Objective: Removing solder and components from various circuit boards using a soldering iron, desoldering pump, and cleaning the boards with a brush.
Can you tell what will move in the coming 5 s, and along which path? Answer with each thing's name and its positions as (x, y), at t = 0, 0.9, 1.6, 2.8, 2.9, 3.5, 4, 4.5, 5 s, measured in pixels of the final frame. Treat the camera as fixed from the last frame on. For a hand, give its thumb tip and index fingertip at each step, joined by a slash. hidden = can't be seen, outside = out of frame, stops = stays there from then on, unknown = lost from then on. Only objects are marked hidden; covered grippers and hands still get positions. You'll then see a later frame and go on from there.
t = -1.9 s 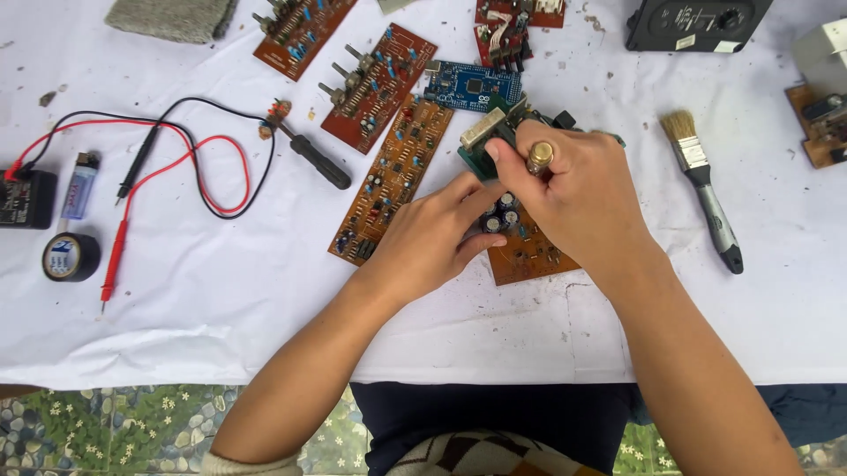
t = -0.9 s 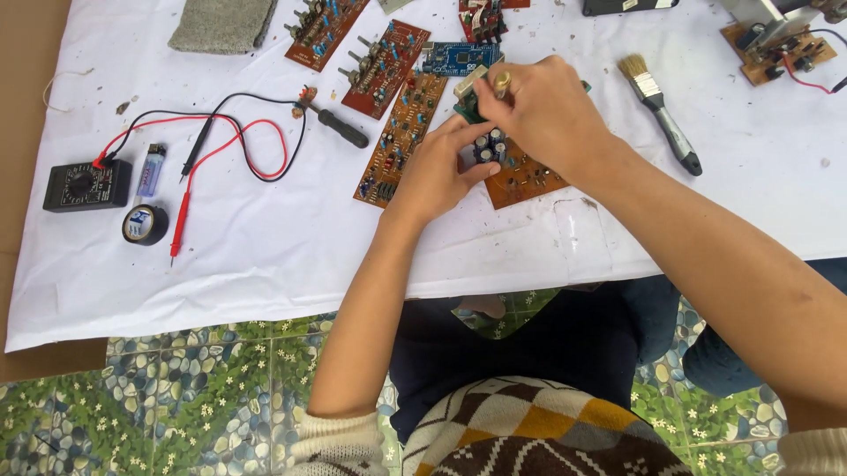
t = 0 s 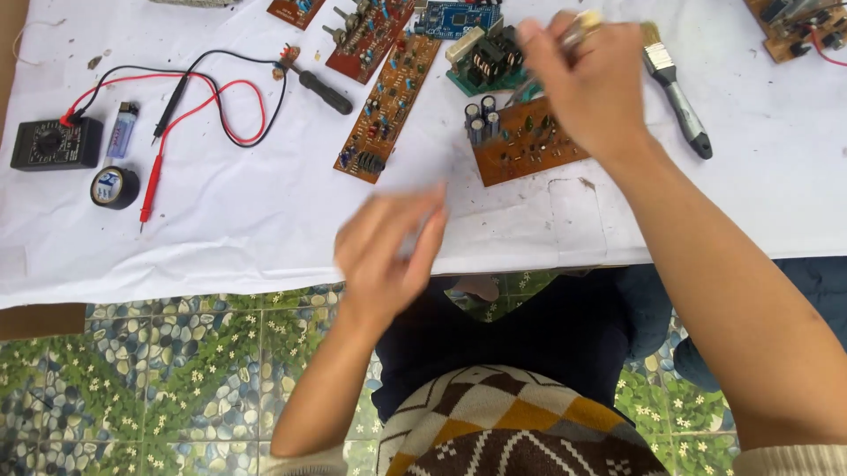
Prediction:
clear tester screwdriver: (551, 59) (715, 210) (707, 229) (622, 74) stops
paintbrush with gray and black handle: (676, 90) (676, 90) (676, 90) (676, 90) (676, 90) (588, 46) (606, 39) (571, 103) (555, 127)
left hand: (440, 209)/(438, 195) (452, 277)/(422, 295) unknown
right hand: (526, 21)/(535, 79) (781, 170)/(719, 195) (769, 185)/(707, 213) (682, 107)/(717, 89) (679, 117)/(717, 93) (593, 6)/(596, 28) (586, 10)/(584, 45) (595, 61)/(586, 88) (576, 87)/(571, 107)

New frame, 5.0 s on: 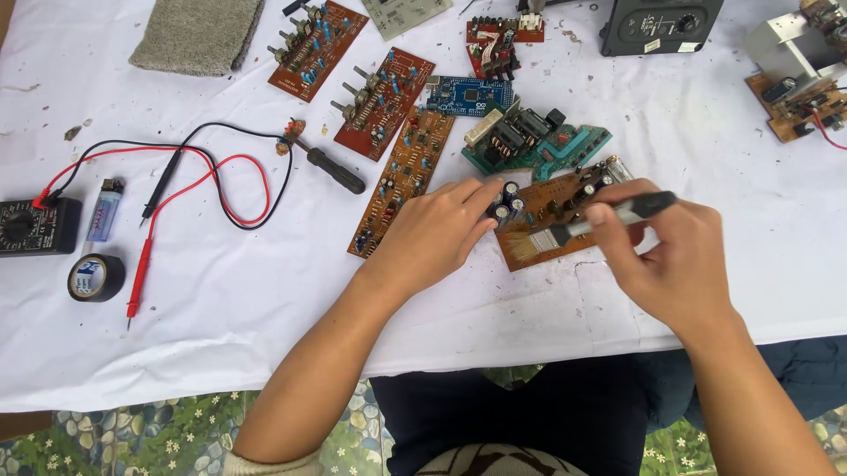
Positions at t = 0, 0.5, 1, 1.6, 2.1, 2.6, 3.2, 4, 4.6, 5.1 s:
paintbrush with gray and black handle: (589, 225) (706, 233) (738, 253) (774, 244) (747, 213) (722, 247) (635, 210) (645, 212) (668, 217) (704, 238)
wide brown circuit board with large capacitors: (556, 221) (556, 221) (556, 221) (556, 221) (563, 223) (540, 233) stops
left hand: (492, 221)/(498, 185) (510, 227)/(496, 186) (503, 227)/(495, 192) (505, 226)/(497, 189) (506, 227)/(498, 191) (484, 216)/(485, 187) (482, 218)/(484, 190) (481, 220)/(483, 191) (481, 222)/(482, 193) (478, 222)/(477, 196)
right hand: (620, 198)/(611, 212) (723, 212)/(706, 225) (784, 235)/(763, 248) (814, 234)/(783, 241) (790, 212)/(774, 215) (789, 238)/(764, 241) (593, 223)/(608, 238) (608, 218)/(612, 238) (629, 206)/(630, 233) (747, 193)/(719, 231)

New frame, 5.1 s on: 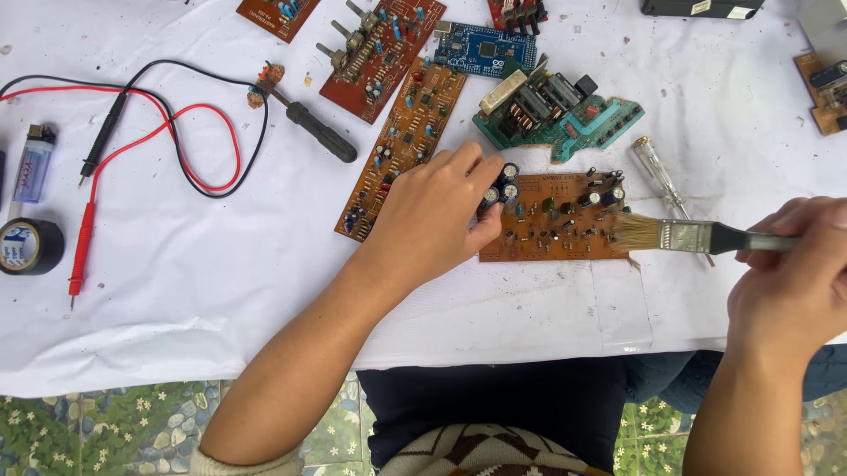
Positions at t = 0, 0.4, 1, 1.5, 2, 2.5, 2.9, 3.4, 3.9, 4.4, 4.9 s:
paintbrush with gray and black handle: (748, 241) (762, 259) (732, 256) (747, 269) (725, 258) (717, 271) (714, 258) (742, 238) (622, 169) (655, 146) (616, 197)
left hand: (494, 204)/(495, 173) (494, 204)/(495, 173) (553, 235)/(578, 200) (561, 255)/(577, 223) (559, 252)/(583, 218) (560, 256)/(574, 218) (562, 257)/(577, 221) (541, 269)/(557, 127) (531, 267)/(526, 119) (527, 266)/(523, 128) (527, 266)/(525, 129)
right hand: (809, 194)/(763, 232) (818, 221)/(778, 248) (797, 226)/(755, 261) (839, 263)/(765, 266) (807, 260)/(755, 256) (786, 267)/(732, 266) (772, 251)/(726, 257) (775, 232)/(739, 228) (646, 136)/(634, 162) (622, 118)/(625, 157) (593, 171)/(613, 204)

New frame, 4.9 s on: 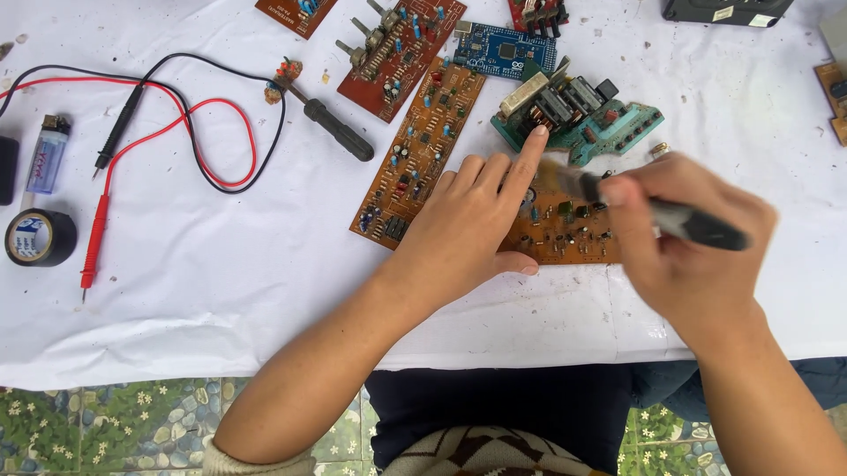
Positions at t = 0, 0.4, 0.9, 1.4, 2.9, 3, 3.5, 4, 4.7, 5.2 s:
paintbrush with gray and black handle: (635, 206) (647, 251) (630, 259) (665, 175) (668, 173) (666, 175) (636, 198) (634, 202) (673, 183) (705, 187)
left hand: (539, 273)/(541, 136) (526, 278)/(536, 139) (509, 278)/(533, 144) (506, 279)/(527, 143) (509, 275)/(526, 157) stops
right hand: (613, 180)/(632, 213) (634, 225)/(635, 256) (612, 219)/(629, 263) (663, 134)/(638, 183) (643, 135)/(644, 183) (649, 137)/(652, 181) (618, 153)/(638, 209) (611, 168)/(636, 220) (674, 138)/(671, 193) (695, 136)/(713, 209)

